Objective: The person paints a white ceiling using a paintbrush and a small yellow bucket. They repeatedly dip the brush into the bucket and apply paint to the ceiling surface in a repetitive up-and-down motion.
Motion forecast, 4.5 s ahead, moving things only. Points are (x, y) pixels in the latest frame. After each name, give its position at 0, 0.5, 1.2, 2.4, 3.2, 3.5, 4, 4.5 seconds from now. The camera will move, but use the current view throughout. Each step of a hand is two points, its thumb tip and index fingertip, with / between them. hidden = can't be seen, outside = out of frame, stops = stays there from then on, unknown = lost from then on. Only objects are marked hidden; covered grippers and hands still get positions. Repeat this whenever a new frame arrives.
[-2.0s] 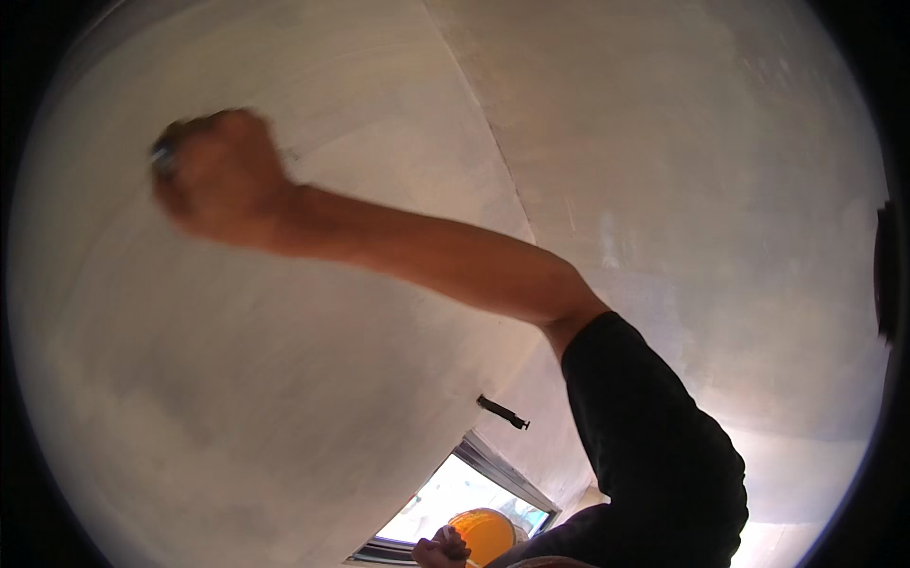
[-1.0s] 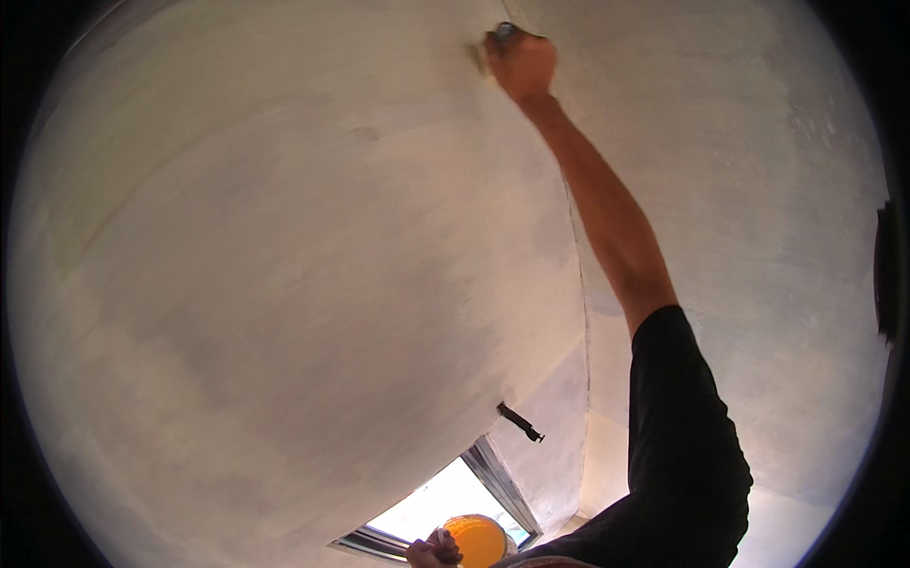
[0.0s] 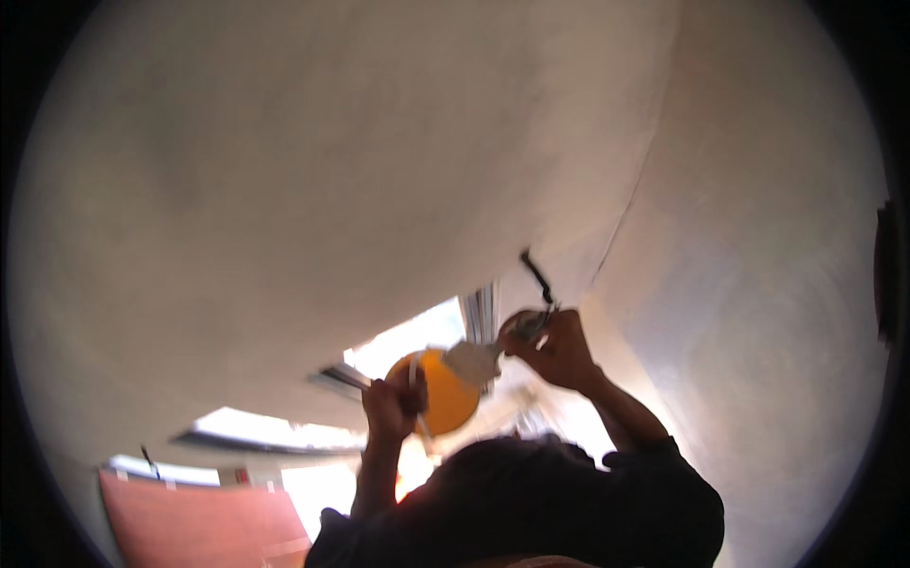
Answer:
small yellow paint bucket: (438, 392) (430, 397) (432, 398) (427, 398) (418, 402) stops
wide flat paintbrush: (492, 351) (456, 380) (457, 378) (447, 377) (433, 396) (437, 388) (434, 381) (454, 368)
left hand: (395, 371)/(424, 362) (411, 389)/(427, 383) (405, 387)/(436, 380) (390, 392)/(414, 381) (391, 396)/(407, 385) (384, 397)/(403, 384) (400, 392)/(405, 394) (389, 394)/(391, 387)
right hand: (505, 338)/(507, 337) (455, 387)/(463, 379) (456, 384)/(465, 380) (456, 397)/(450, 377) (437, 403)/(435, 391) (438, 395)/(440, 387) (443, 398)/(442, 381) (474, 364)/(472, 364)

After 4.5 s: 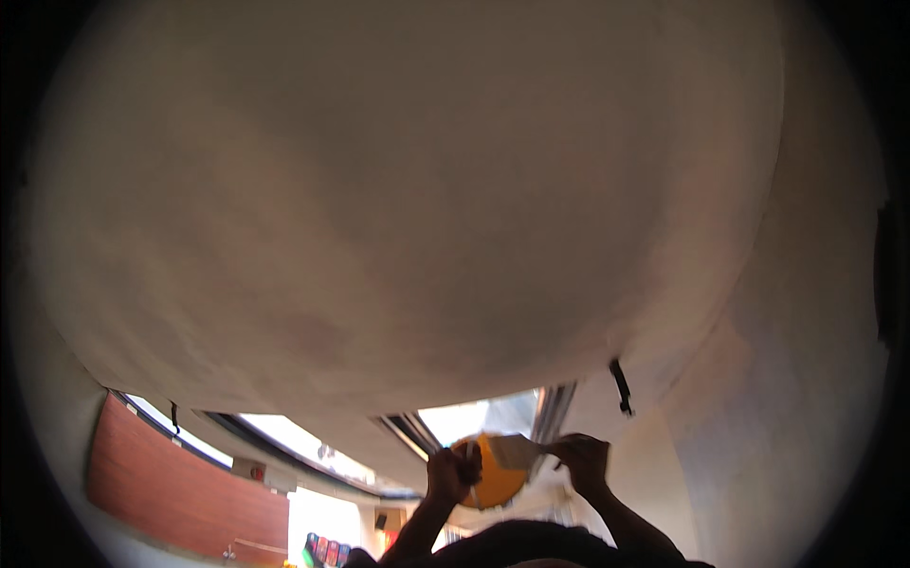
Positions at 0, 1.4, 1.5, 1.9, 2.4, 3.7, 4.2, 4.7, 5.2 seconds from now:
wide flat paintbrush: (535, 450) (775, 52) (778, 47) outside outside outside (764, 32) (228, 4) outside
left hand: (469, 456)/(473, 451) (466, 453)/(477, 450) (469, 455)/(480, 450) (467, 465)/(476, 460) (463, 463)/(477, 458) (469, 464)/(483, 458) (489, 465)/(499, 460) (484, 465)/(493, 458) (468, 457)/(469, 466)
right hand: (554, 450)/(551, 451) (815, 75)/(799, 57) (826, 76)/(812, 59) outside outside outside (810, 52)/(797, 38) outside outside

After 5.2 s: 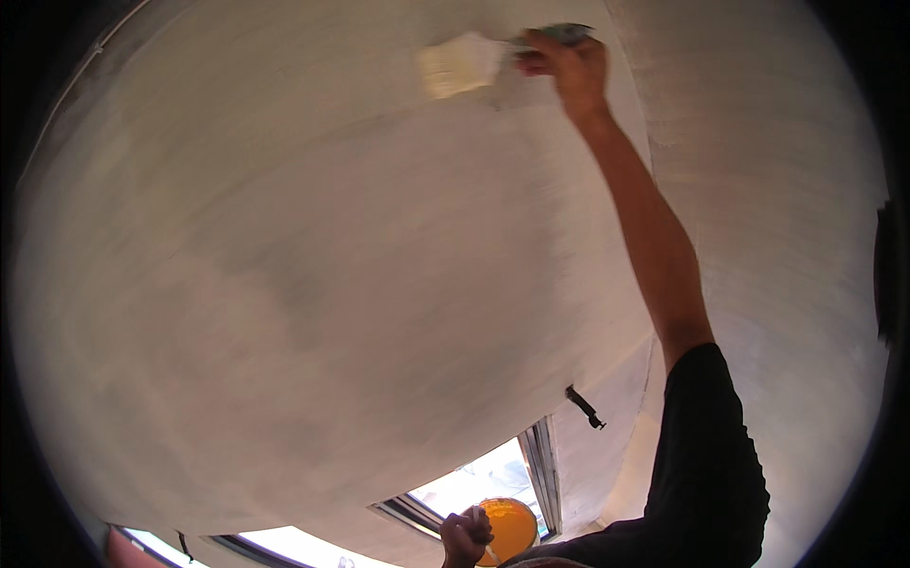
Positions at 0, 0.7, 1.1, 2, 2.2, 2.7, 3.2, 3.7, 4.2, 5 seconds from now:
small yellow paint bucket: (502, 531) (505, 521) (513, 506) (526, 508) (527, 510) (529, 503) (527, 508) (527, 501) stops
wide flat paintbrush: (498, 53) (630, 360) (563, 472) (544, 502) (547, 503) (542, 500) (542, 496) (547, 487) (520, 514) (528, 492)
left hand: (465, 517)/(470, 524) (472, 506)/(488, 496) (482, 503)/(505, 493) (513, 500)/(529, 493) (521, 504)/(524, 499) (513, 484)/(522, 485) (513, 498)/(520, 493) (504, 501)/(516, 498) (502, 497)/(509, 489) (503, 496)/(507, 488)
right hand: (525, 37)/(526, 43) (665, 341)/(663, 340) (576, 462)/(576, 461) (546, 507)/(549, 502) (554, 520)/(548, 502) (535, 507)/(541, 505) (541, 503)/(538, 490) (549, 495)/(548, 483) (525, 512)/(530, 509) (532, 504)/(537, 494)

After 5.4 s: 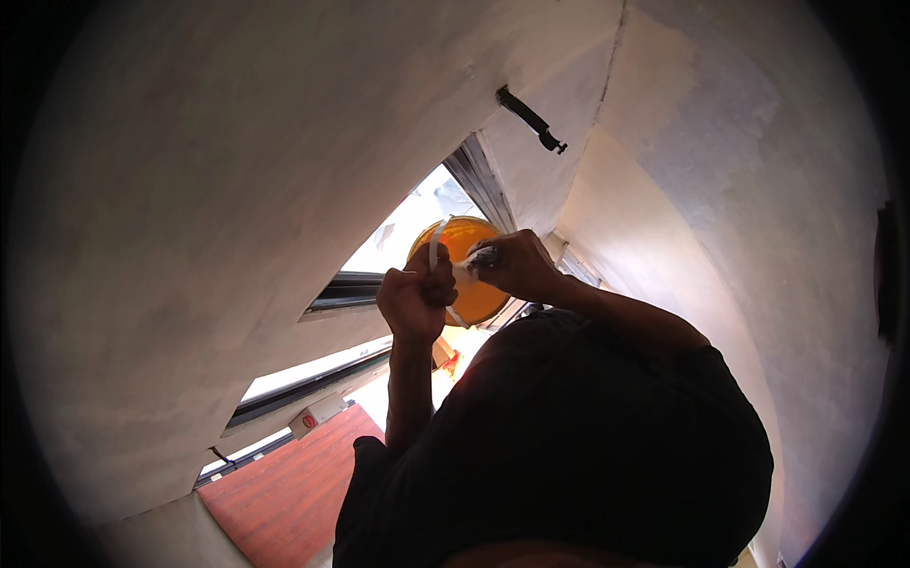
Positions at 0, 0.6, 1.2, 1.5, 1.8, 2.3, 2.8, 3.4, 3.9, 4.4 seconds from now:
small yellow paint bucket: (461, 271) (467, 263) (466, 276) (476, 286) (476, 284) (470, 284) (473, 293) (476, 292) (461, 302) (463, 294)
left hand: (419, 269)/(444, 248) (452, 251)/(450, 239) (417, 263)/(432, 259) (414, 275)/(430, 274) (415, 275)/(434, 270) (414, 276)/(432, 270) (411, 283)/(432, 276) (415, 283)/(432, 288) (403, 292)/(419, 292) (402, 291)/(417, 294)

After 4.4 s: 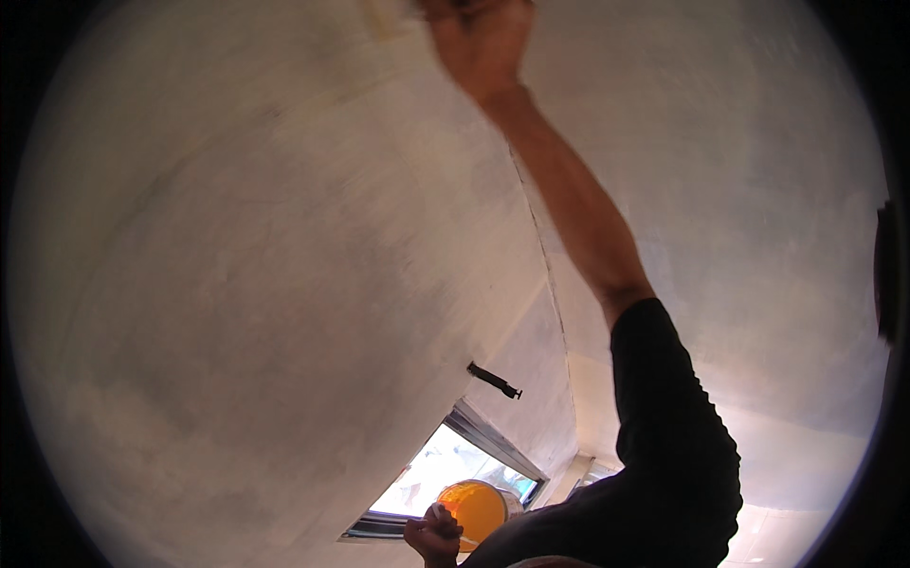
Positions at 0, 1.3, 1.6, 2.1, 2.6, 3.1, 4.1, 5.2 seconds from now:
small yellow paint bucket: (473, 514) (477, 513) (481, 511) (477, 515) (472, 516) (461, 509) (468, 502) (457, 498)
wide flat paintbrush: (402, 11) (265, 17) (481, 22) (472, 36) (116, 304) (449, 438) (488, 486) (474, 501)
left hand: (423, 517)/(436, 519) (431, 516)/(441, 515) (434, 512)/(443, 516) (430, 514)/(440, 519) (430, 521)/(436, 518) (421, 509)/(432, 496) (441, 509)/(463, 488) (423, 501)/(442, 480)
right hand: outside/(451, 14) (260, 41)/(277, 44) (481, 13)/(493, 19) (470, 28)/(482, 35) (136, 341)/(141, 335) (460, 443)/(456, 430) (491, 490)/(499, 482) (475, 497)/(479, 492)

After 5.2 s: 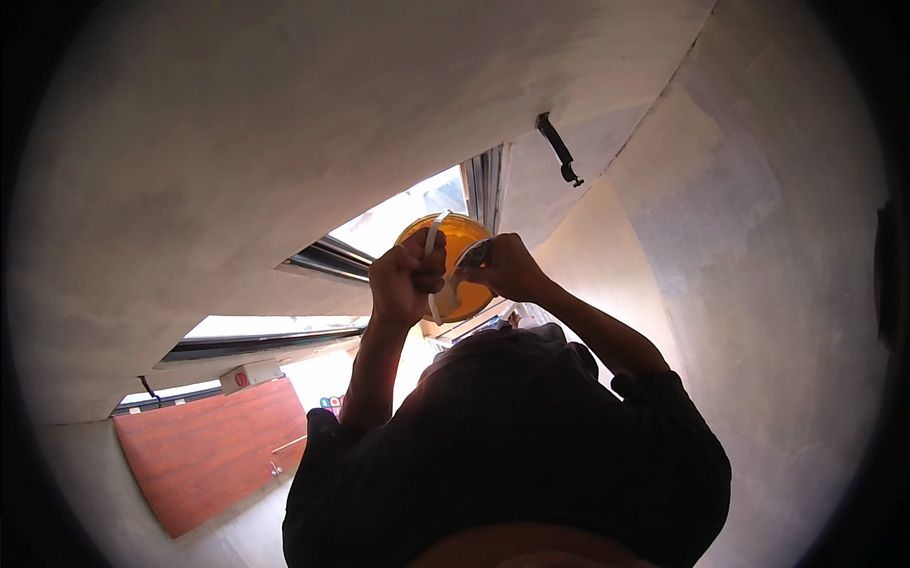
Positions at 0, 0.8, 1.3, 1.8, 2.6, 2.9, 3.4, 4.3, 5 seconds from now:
small yellow paint bucket: (448, 267) (450, 267) (451, 267) (447, 275) (440, 273) (439, 271) (416, 282) (427, 282) (437, 294)
wide flat paintbrush: (458, 277) (456, 272) (465, 241) (448, 267) (452, 269) (467, 250) (453, 1) hidden hidden
left hand: (407, 253)/(441, 234) (415, 244)/(435, 234) (425, 246)/(438, 236) (434, 248)/(438, 244) (411, 249)/(434, 242) (402, 250)/(429, 242) (396, 266)/(405, 262) (389, 265)/(406, 254) (409, 269)/(422, 261)
right hand: (463, 273)/(468, 268) (457, 269)/(462, 256) (464, 253)/(465, 238) (450, 266)/(457, 258) (455, 270)/(459, 266) (472, 269)/(474, 253) outside unknown

